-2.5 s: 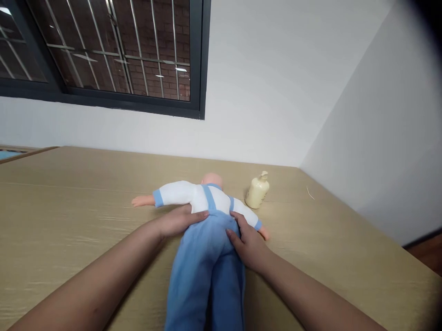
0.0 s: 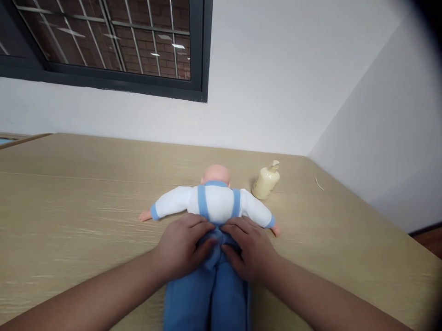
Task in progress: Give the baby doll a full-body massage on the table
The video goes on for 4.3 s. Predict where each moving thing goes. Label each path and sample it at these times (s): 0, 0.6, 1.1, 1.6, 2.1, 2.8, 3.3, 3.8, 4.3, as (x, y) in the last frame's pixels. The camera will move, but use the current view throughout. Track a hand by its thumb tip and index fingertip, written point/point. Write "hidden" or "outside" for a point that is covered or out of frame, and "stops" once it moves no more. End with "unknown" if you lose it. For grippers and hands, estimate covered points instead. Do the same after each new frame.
baby doll in blue overalls: (216, 234) (217, 235) (217, 240) (216, 242) stops
left hand: (212, 239)/(215, 230) (211, 238)/(218, 221) (211, 235)/(221, 234) (210, 236)/(217, 217) (211, 237)/(217, 218) (210, 239)/(216, 210) (210, 243)/(216, 214) (211, 242)/(212, 203) (210, 236)/(207, 206)
right hand: (225, 247)/(220, 231) (229, 243)/(222, 224) (227, 243)/(221, 235) (226, 245)/(222, 219) (225, 247)/(224, 219) (225, 248)/(223, 209) (225, 250)/(225, 215) (224, 249)/(227, 203) (226, 242)/(233, 213)

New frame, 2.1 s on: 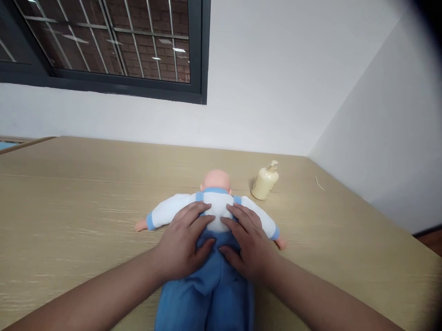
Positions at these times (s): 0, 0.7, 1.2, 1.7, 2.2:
left hand: (209, 238)/(215, 219) (208, 239)/(215, 210) (209, 244)/(215, 215) (210, 243)/(211, 204) (209, 236)/(206, 207)
right hand: (224, 248)/(222, 220) (224, 248)/(222, 209) (224, 250)/(223, 216) (223, 250)/(226, 204) (225, 242)/(232, 214)

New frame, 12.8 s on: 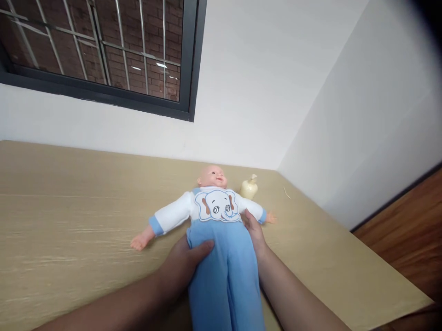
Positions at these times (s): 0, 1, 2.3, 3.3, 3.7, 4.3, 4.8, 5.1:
baby doll in blue overalls: (221, 239) (207, 247) (203, 244) (202, 246) (201, 242) (201, 238) stops
left hand: (214, 238)/(214, 227) (196, 249)/(182, 244) (200, 180)/(203, 185) (199, 187)/(198, 182) (202, 189)/(199, 183) (203, 188)/(199, 183) (197, 187)/(196, 184) (200, 186)/(198, 184)
right hand: (234, 207)/(222, 206) (218, 230)/(213, 233) (211, 183)/(205, 183) (209, 192)/(207, 184) (205, 191)/(207, 184) stops

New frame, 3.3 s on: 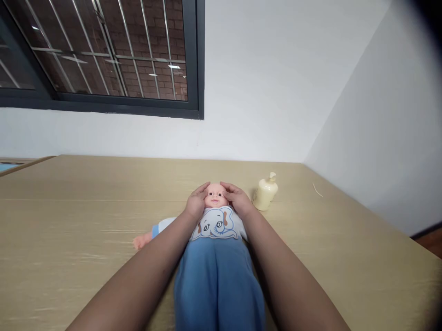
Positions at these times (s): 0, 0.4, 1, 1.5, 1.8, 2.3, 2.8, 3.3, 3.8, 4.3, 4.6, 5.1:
baby doll in blue overalls: (217, 250) (216, 247) (216, 242) (214, 239) (214, 241) (216, 253) (216, 257) stops

